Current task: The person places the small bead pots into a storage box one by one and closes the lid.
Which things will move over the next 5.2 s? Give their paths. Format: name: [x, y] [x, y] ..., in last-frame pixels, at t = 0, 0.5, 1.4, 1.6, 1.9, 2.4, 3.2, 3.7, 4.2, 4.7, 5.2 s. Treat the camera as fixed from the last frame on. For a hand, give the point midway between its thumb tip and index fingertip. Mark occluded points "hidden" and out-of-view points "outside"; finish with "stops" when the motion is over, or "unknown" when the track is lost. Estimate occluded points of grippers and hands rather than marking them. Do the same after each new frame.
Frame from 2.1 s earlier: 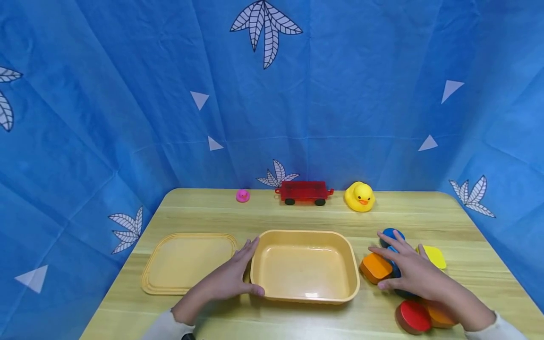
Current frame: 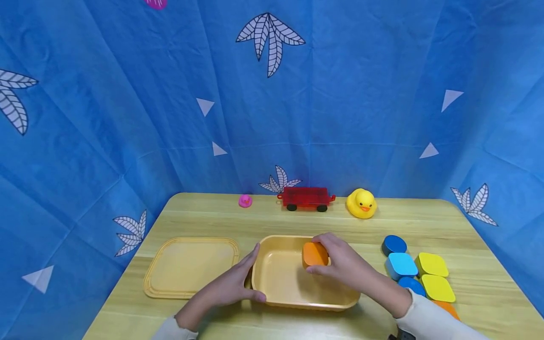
orange square bead pot: [314, 255] [292, 257] [270, 256] stops
right hand: [309, 254] [288, 257] [270, 258] [268, 257] [268, 257] [275, 253] [305, 254] [324, 253] [352, 246] [379, 237] [386, 235]

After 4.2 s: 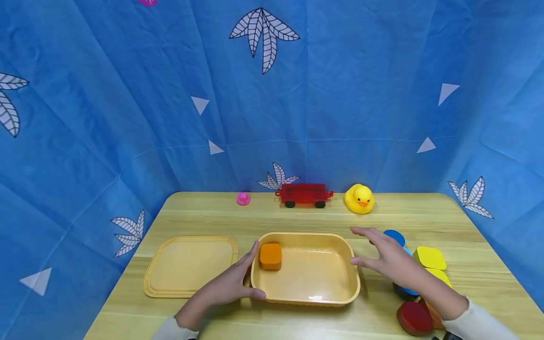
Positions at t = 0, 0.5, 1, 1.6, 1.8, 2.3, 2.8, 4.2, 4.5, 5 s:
dark blue round bead pot: [394, 237] [394, 237] [394, 237] [391, 237] [391, 237] [384, 232] [362, 230] [298, 252] [295, 254] [293, 255]
right hand: [350, 242] [376, 233] [384, 231] [384, 234] [384, 233] [375, 228] [352, 226] [293, 251] [290, 253] [289, 253]

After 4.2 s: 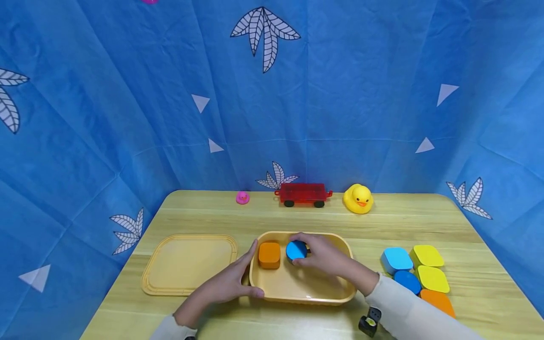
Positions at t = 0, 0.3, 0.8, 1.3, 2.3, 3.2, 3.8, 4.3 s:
light blue square bead pot: [396, 260] [396, 260] [396, 260] [396, 260] [396, 260] [394, 257] [391, 255] [387, 251]
right hand: [292, 250] [289, 251] [288, 252] [298, 247] [342, 246] [383, 247] [381, 248] [376, 242]

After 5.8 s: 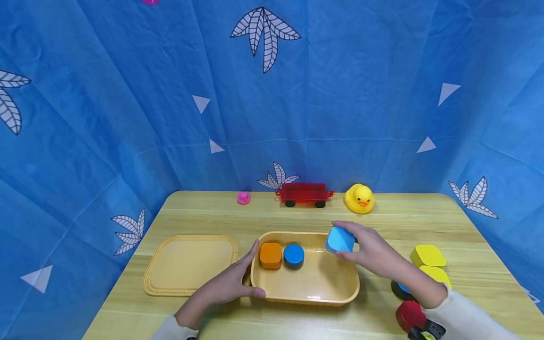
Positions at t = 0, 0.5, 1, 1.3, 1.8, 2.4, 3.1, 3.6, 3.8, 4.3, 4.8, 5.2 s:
light blue square bead pot: [340, 241] [326, 250] [315, 255] stops
yellow square bead pot: [428, 256] [428, 256] [428, 256] [428, 256] [428, 256] [428, 256] [428, 256] [428, 256] [428, 256] [426, 253] [426, 243] [408, 235]
right hand: [334, 237] [322, 247] [311, 253] [309, 254] [315, 250] [334, 244] [387, 234] [417, 238] [418, 241] [418, 243] [419, 229] [400, 227]

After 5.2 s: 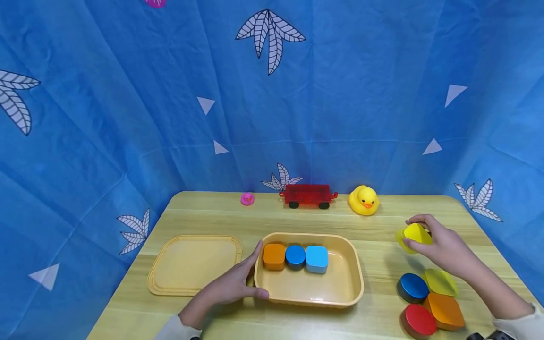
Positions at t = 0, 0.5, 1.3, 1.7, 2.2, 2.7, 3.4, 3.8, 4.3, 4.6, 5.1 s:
yellow square bead pot: [414, 238] [391, 235] [351, 242] [344, 247] [339, 254] stops
right hand: [405, 229] [381, 228] [346, 239] [339, 244] [333, 251] [333, 254] [334, 254] [343, 253] [365, 256] [383, 263] [404, 279]

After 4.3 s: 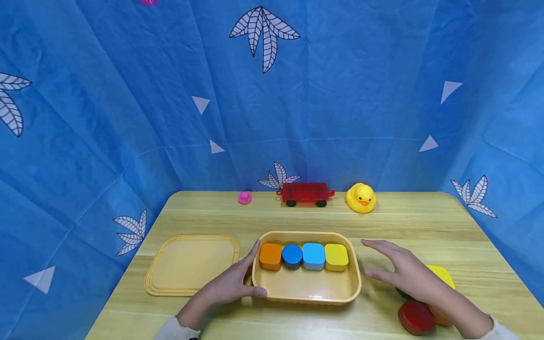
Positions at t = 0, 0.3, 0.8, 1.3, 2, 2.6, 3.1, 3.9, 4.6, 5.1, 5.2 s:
dark blue round bead pot: [403, 293] [403, 293] [403, 293] [403, 293] [407, 283] [383, 271] [348, 266] [295, 268] [275, 274] [272, 278] [271, 278]
right hand: [362, 254] [380, 260] [401, 276] [401, 280] [399, 278] [378, 266] [345, 261] [291, 266] [272, 273] [267, 277] [266, 278]

